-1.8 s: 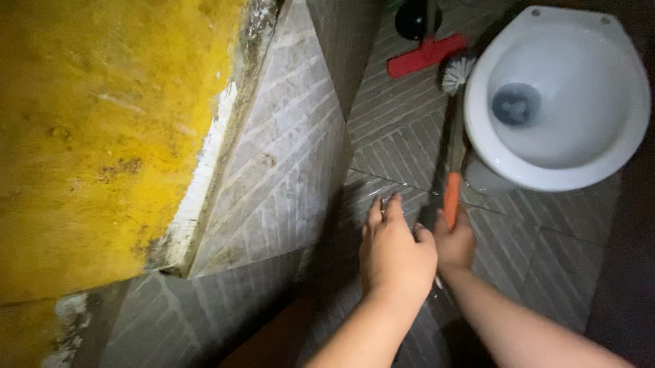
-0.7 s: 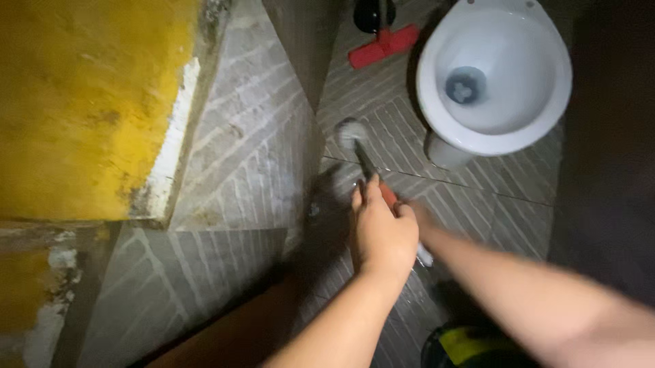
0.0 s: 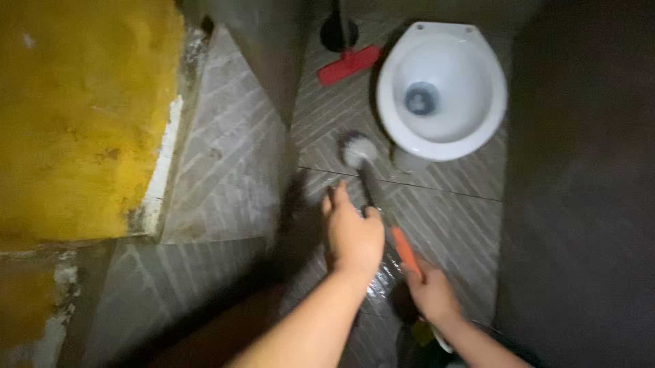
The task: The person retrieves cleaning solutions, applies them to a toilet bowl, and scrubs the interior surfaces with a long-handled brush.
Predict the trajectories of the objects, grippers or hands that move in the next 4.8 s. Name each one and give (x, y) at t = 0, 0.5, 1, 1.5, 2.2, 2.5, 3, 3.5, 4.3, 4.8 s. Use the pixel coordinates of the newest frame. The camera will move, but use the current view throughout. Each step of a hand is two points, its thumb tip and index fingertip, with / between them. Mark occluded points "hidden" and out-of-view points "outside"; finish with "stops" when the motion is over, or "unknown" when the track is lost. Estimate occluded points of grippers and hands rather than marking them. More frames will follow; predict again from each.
long toilet brush with orange grip: (394, 230) (464, 169) (453, 155) (454, 100) (472, 116) (470, 124) (471, 123) (496, 160) (472, 199) (482, 206)
left hand: (368, 208)/(338, 181) (384, 190)/(353, 161) (383, 179)/(354, 156) (393, 118)/(357, 99) (394, 112)/(354, 89) (387, 104)/(348, 84) (371, 117)/(336, 100) (381, 135)/(347, 114) (392, 219)/(367, 185) (387, 269)/(359, 225)
right hand: (408, 259)/(412, 243) (475, 191)/(473, 183) (456, 160)/(456, 168) (464, 110)/(451, 114) (484, 132)/(478, 126) (491, 144)/(486, 139) (479, 126)/(483, 144) (467, 172)/(467, 184) (474, 203)/(469, 205) (495, 234)/(487, 218)

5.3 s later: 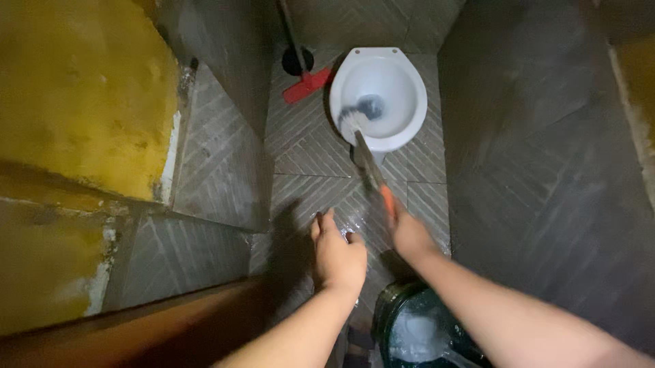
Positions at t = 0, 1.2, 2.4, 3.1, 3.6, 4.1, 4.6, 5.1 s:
long toilet brush with orange grip: (382, 186) (434, 196) (428, 113) (394, 124) (371, 106) (392, 104) (404, 108) (396, 148)
left hand: (351, 233)/(328, 211) (339, 196)/(316, 175) (327, 137)/(306, 125) (334, 134)/(312, 124) (330, 124)/(310, 115) (332, 127)/(308, 117) (324, 133)/(303, 126) (323, 150)/(300, 143)
right hand: (391, 216)/(393, 195) (441, 204)/(445, 218) (441, 116)/(450, 116) (395, 121)/(390, 125) (381, 100)/(377, 96) (394, 111)/(387, 111) (406, 106)/(424, 114) (399, 145)/(404, 165)

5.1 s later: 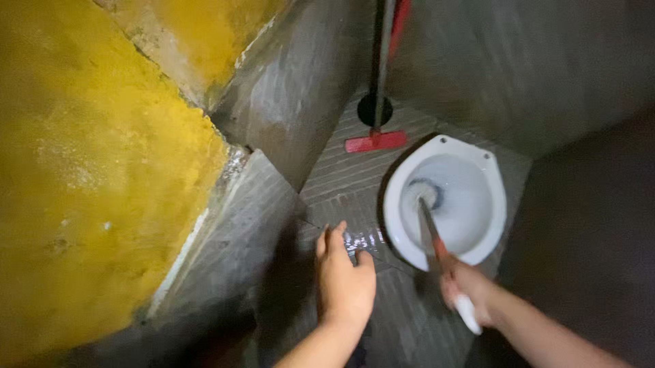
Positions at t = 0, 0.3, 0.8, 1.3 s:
long toilet brush with orange grip: (439, 248) (466, 271) (463, 306) (434, 311)
left hand: (361, 249)/(340, 222) (375, 256)/(353, 227) (391, 276)/(368, 245) (382, 284)/(363, 250)
right hand: (445, 252)/(437, 269) (497, 269)/(492, 278) (477, 321)/(474, 315) (454, 325)/(442, 320)

